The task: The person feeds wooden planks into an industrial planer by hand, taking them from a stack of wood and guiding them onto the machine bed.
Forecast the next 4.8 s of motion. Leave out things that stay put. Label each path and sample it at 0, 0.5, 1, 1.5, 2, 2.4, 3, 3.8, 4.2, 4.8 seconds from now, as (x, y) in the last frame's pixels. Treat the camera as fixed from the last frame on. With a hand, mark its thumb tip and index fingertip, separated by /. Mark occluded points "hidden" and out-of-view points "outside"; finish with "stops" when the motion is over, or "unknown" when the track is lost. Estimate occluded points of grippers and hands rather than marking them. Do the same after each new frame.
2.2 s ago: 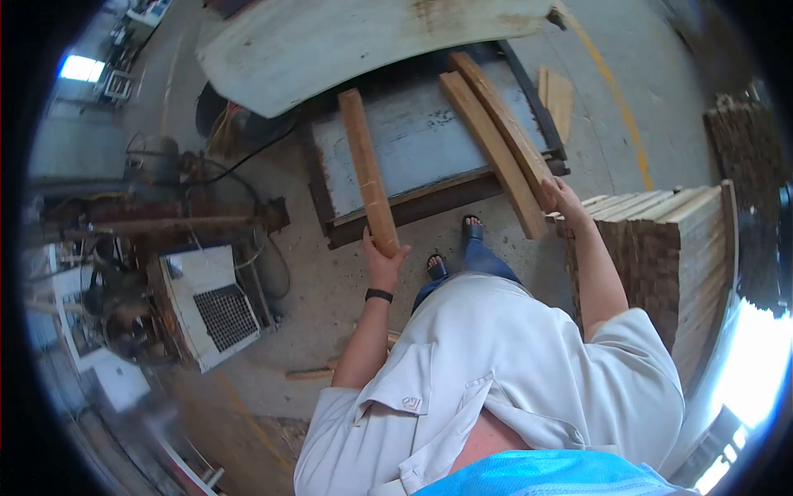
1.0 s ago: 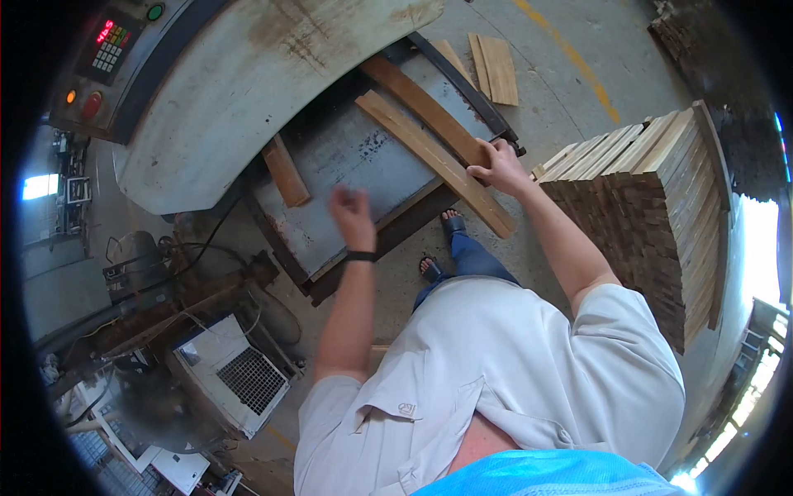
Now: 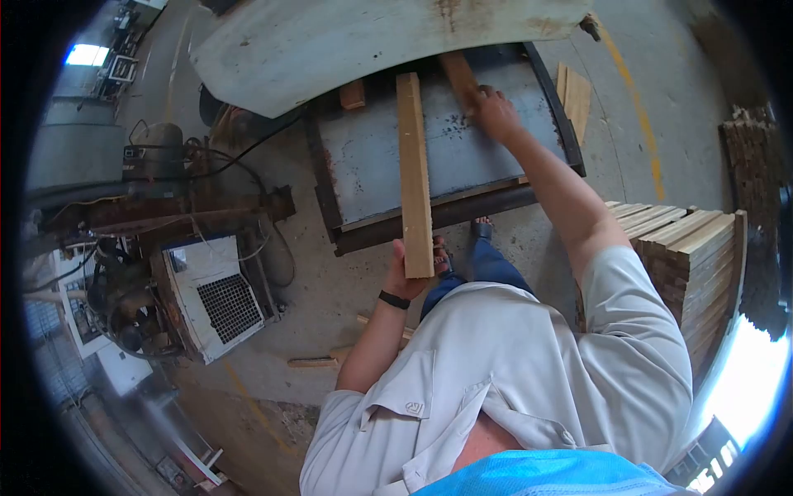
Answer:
brown curved wooden plank: (460, 77) (458, 71) (437, 68) (432, 64) hidden hidden hidden hidden hidden hidden
light curved wooden plank: (414, 174) (410, 183) (411, 177) (397, 179) (421, 149) (411, 98) (404, 76) hidden hidden hidden
curved wooden plank: hidden hidden hidden hidden hidden hidden hidden (707, 379) (707, 379) (710, 361)
left hand: (393, 240)/(430, 229) (403, 244)/(411, 239) (426, 252)/(415, 242) (402, 244)/(423, 226) (421, 228)/(423, 224) (405, 265)/(407, 259) (391, 292)/(392, 289) (474, 258)/(475, 247) (611, 281)/(612, 271) (733, 269)/(742, 257)
right hand: (475, 111)/(470, 86) (463, 100)/(478, 86) (424, 83)/(431, 72) (441, 142)/(437, 128) (451, 252)/(434, 229) (428, 140)/(429, 117) (401, 84)/(424, 71) (588, 336)/(594, 323) (662, 386)/(669, 381) (685, 404)/(695, 401)

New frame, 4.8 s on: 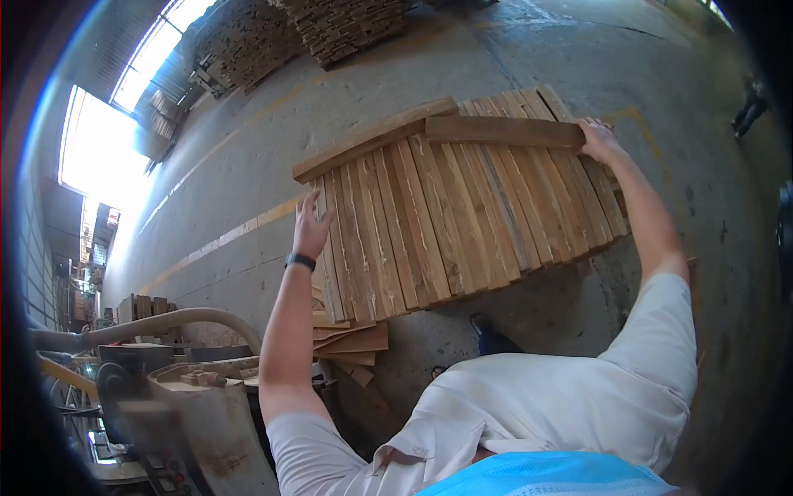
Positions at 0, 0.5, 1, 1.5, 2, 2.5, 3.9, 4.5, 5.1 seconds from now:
curved wooden plank: (504, 131) (529, 183) (525, 265) (456, 311) (357, 389) (329, 462) (274, 443) stops
tan wooden plank: (372, 138) (388, 131) (369, 193) (304, 343) (310, 458) outside outside outside outside
left hand: (332, 211)/(317, 191) (325, 169)/(321, 145) (338, 259)/(323, 236) (284, 370)/(313, 364) (328, 483)/(341, 467) outside outside outside (356, 494)/(343, 491)
right hand: (584, 148)/(578, 120) (592, 233)/(598, 207) (564, 306)/(528, 306) (507, 346)/(478, 351) (432, 381)/(410, 410) (349, 455)/(356, 461) (291, 446)/(276, 439) outside/(345, 494) (344, 482)/(334, 472)

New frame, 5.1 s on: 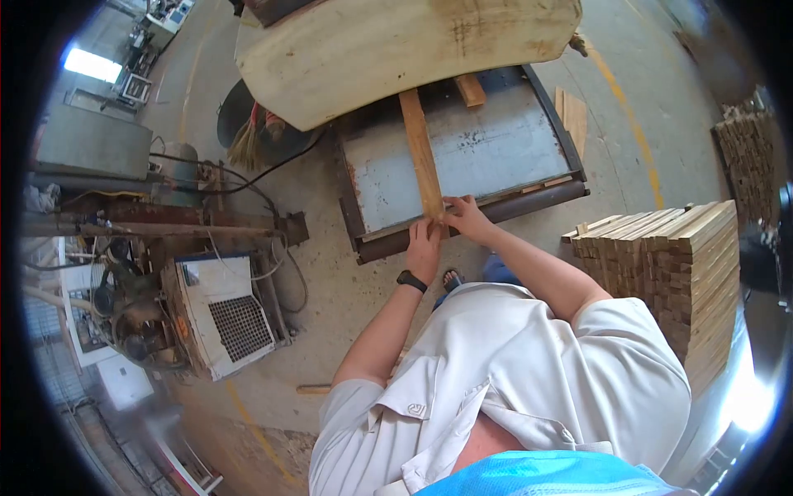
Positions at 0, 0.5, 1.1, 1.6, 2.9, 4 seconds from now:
tan wooden plank: (421, 155) (438, 106) (456, 109) (468, 150) hidden hidden
light tan wooden plank: hidden hidden hidden hidden (406, 413) (393, 356)
left hand: (436, 240)/(440, 221) (433, 151)/(435, 136) (436, 115)/(435, 108) (537, 219)/(551, 215) (502, 410)/(504, 408) (481, 404)/(481, 404)
right hand: (444, 216)/(447, 195) (530, 209)/(527, 201) (571, 219)/(573, 213) (475, 361)/(470, 362) (430, 406)/(425, 401) (404, 360)/(398, 349)

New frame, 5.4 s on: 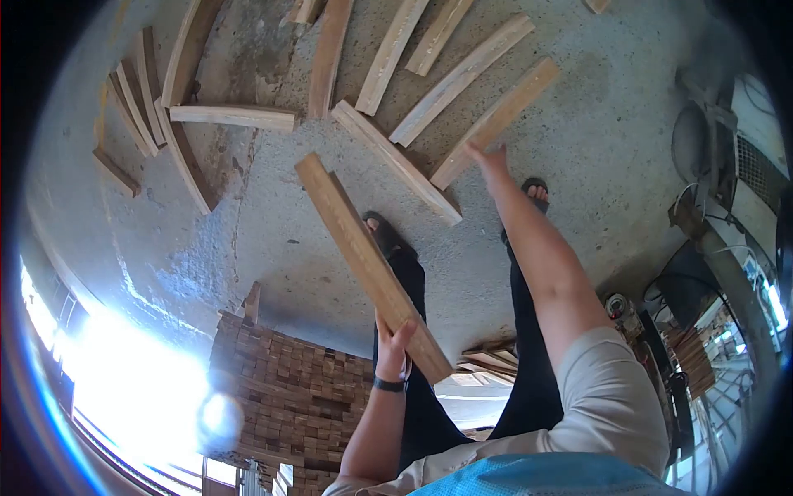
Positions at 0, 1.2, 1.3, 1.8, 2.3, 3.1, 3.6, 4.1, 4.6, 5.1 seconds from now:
light tan wooden plank: (378, 258) (304, 381) (301, 443) outside outside (643, 433) (629, 431) (627, 427) stops
reddish-brown wooden plank: (365, 267) (293, 382) (267, 415) outside (650, 434) (637, 392) (618, 400) (617, 392) stops
golden-brown wooden plank: (496, 122) (586, 184) (619, 262) (571, 435) (575, 486) (570, 467) (566, 480) (562, 481) (560, 480) (576, 467)
pale curved wooden plank: (461, 79) (568, 194) (598, 259) (557, 417) (577, 470) (579, 448) stops
left hand: (413, 323)/(392, 300) (342, 422)/(331, 387) (329, 451)/(298, 410) outside outside (619, 466)/(646, 447) (611, 450)/(635, 442) (609, 446)/(631, 445) stops
right hand: (468, 143)/(497, 144) (588, 229)/(613, 184) (615, 307)/(636, 253) (543, 453)/(558, 434) (545, 493)/(562, 481) (557, 468)/(553, 457) (548, 482)/(551, 471) (534, 480)/(538, 483) (542, 474)/(545, 478) (574, 456)/(573, 459)

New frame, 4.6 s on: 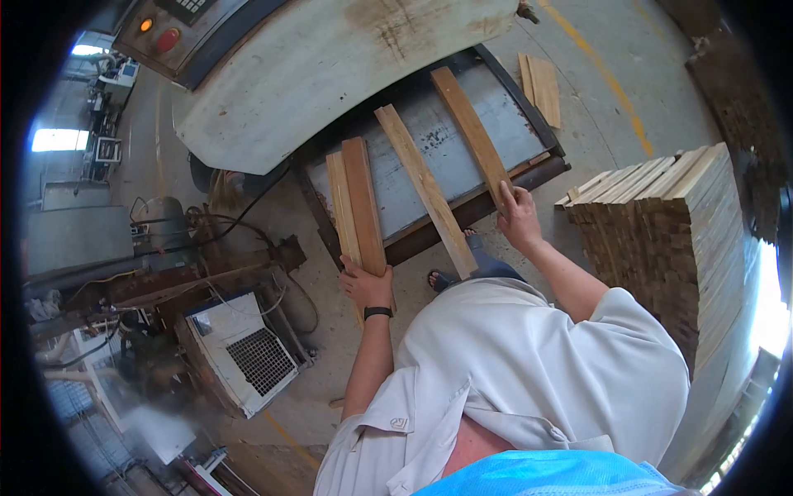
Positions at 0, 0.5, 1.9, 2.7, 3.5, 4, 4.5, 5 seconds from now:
light tan wooden plank: (343, 223) (346, 217) (337, 244) (344, 243) (358, 293) (349, 287) (345, 262) (354, 228)
reddish-brown wooden plank: (363, 207) (366, 211) (365, 224) (367, 231) (420, 185) (412, 189) (395, 156) (380, 126)
golden-brown wooden plank: (473, 136) (423, 90) (410, 92) hidden hidden hidden hidden hidden
pale curved wooden plank: (428, 188) (428, 188) (423, 167) (387, 140) (387, 140) (387, 140) (387, 140) hidden
left hand: (386, 268)/(339, 257) (390, 282)/(345, 273) (388, 290)/(348, 275) (377, 292)/(351, 289) (367, 312)/(382, 301) (361, 314)/(379, 298) (355, 295)/(376, 284) (377, 272)/(375, 265)
right hand: (504, 213)/(504, 181) (429, 115)/(428, 89) (465, 229)/(459, 203) (389, 291)/(396, 288) (464, 249)/(469, 223) (463, 264)/(460, 228) (435, 207)/(422, 188) (389, 184)/(378, 158)

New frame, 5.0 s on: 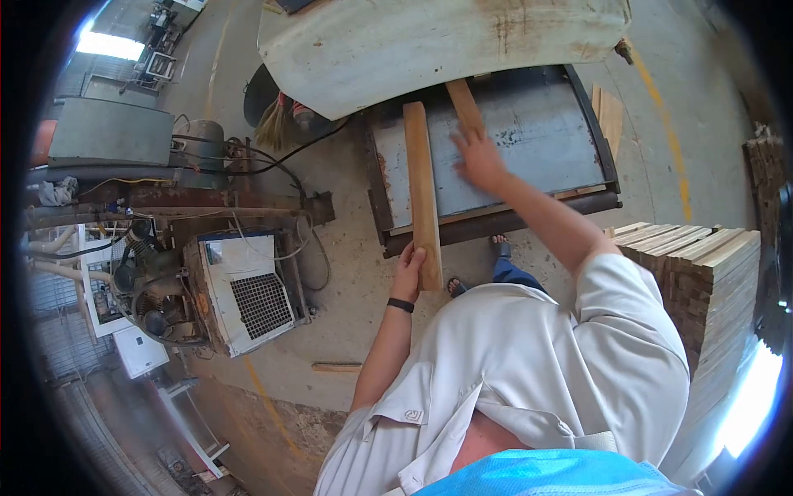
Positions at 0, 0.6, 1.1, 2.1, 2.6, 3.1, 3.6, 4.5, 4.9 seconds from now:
light tan wooden plank: (423, 196) (436, 208) (409, 244) (422, 121) (416, 138) (431, 223) hidden hidden hidden
left hand: (421, 248)/(418, 240) (430, 246)/(454, 239) (398, 283)/(420, 276) (419, 305)/(417, 301) (468, 364)/(466, 361) (518, 416)/(518, 413) (505, 427)/(508, 421) (481, 412)/(482, 406) (486, 421)/(488, 415)
right hand: (458, 166)/(455, 138) (461, 222)/(454, 216) (425, 242)/(426, 238) (443, 145)/(445, 125) (420, 138)/(429, 121) (436, 350)/(427, 348) (411, 406)/(404, 404) (459, 417)/(451, 406) (461, 421)/(458, 414)

